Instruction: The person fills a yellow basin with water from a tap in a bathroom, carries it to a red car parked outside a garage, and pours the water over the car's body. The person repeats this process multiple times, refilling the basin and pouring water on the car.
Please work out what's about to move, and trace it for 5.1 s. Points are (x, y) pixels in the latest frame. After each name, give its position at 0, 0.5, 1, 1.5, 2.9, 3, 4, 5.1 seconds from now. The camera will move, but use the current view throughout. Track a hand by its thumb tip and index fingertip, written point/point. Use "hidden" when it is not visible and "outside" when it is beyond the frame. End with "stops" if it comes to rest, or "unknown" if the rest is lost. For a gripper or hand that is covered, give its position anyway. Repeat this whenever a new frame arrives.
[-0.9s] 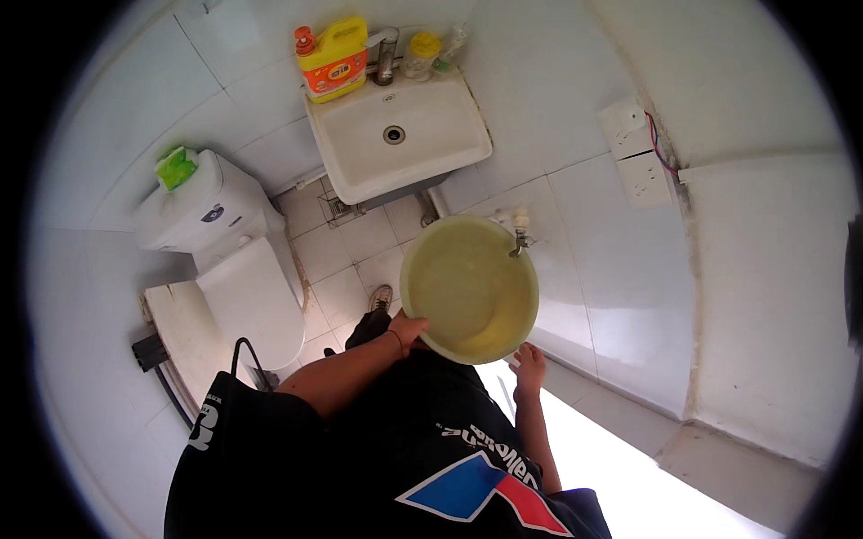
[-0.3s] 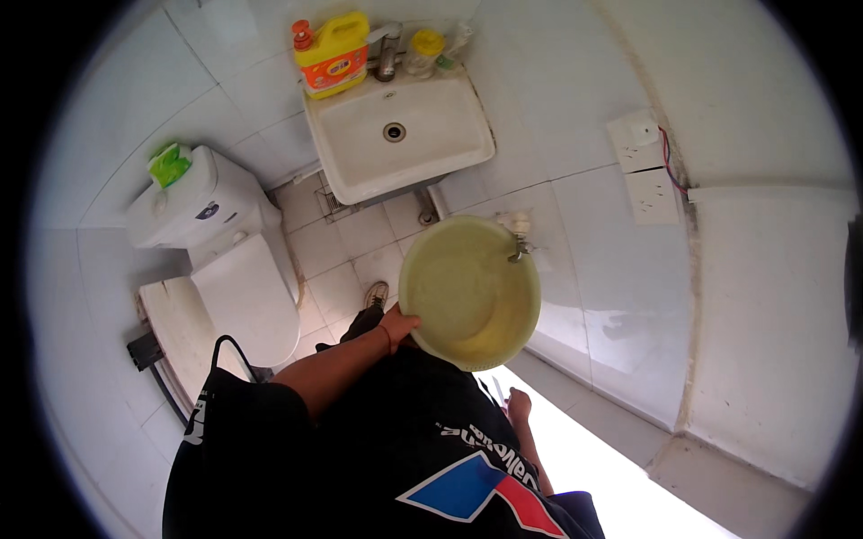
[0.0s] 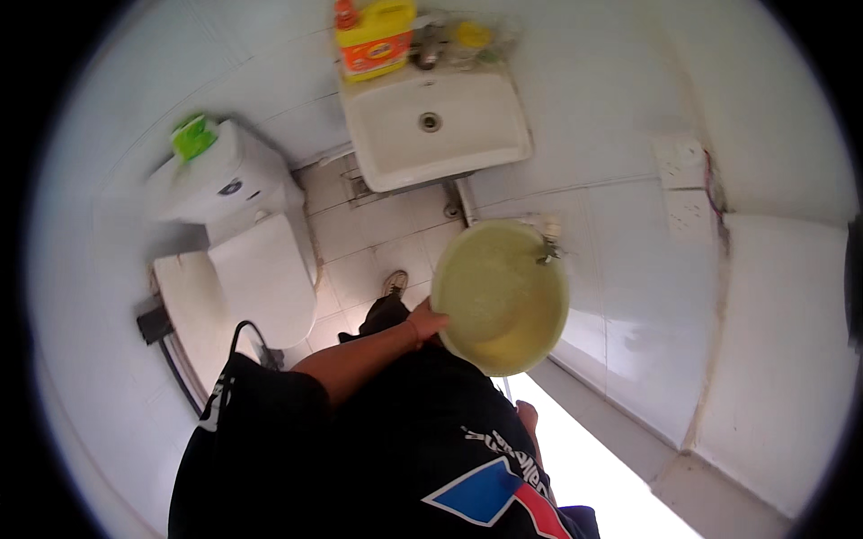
yellow plastic basin: (500, 298) (533, 317) (529, 317) (532, 308) (527, 308) (529, 309) (510, 296) (500, 297)
left hand: (457, 323)/(458, 302) (497, 333)/(480, 303) (496, 331)/(474, 302) (499, 324)/(484, 299) (491, 327)/(480, 301) (493, 327)/(482, 301) (467, 320)/(466, 299) (456, 321)/(453, 300)
right hand: (515, 407)/(516, 406) (553, 405)/(556, 401) (553, 396)/(554, 393) (539, 404)/(540, 403) unknown

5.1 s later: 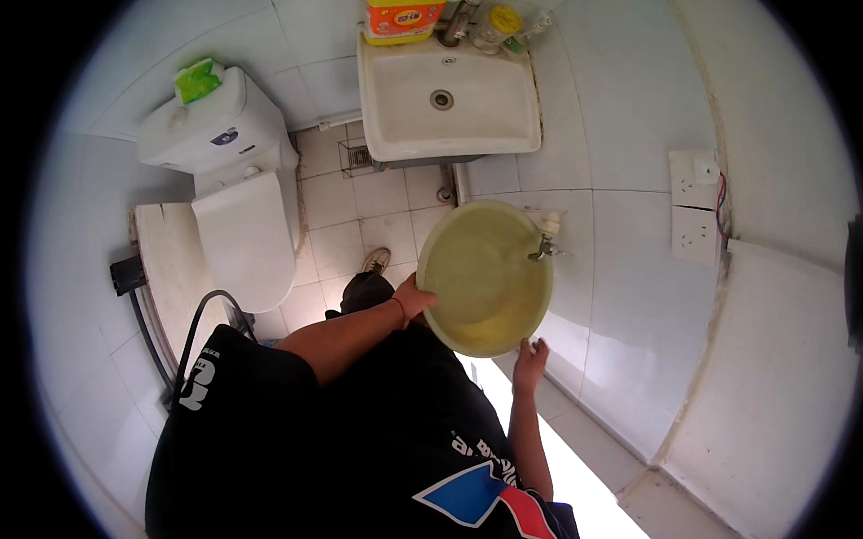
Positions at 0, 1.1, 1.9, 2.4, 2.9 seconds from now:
yellow plastic basin: (485, 279) (488, 291) (483, 292) (484, 294) (489, 296)
right hand: (527, 339)/(540, 339) (563, 263)/(573, 263) (557, 267)/(570, 257) stops

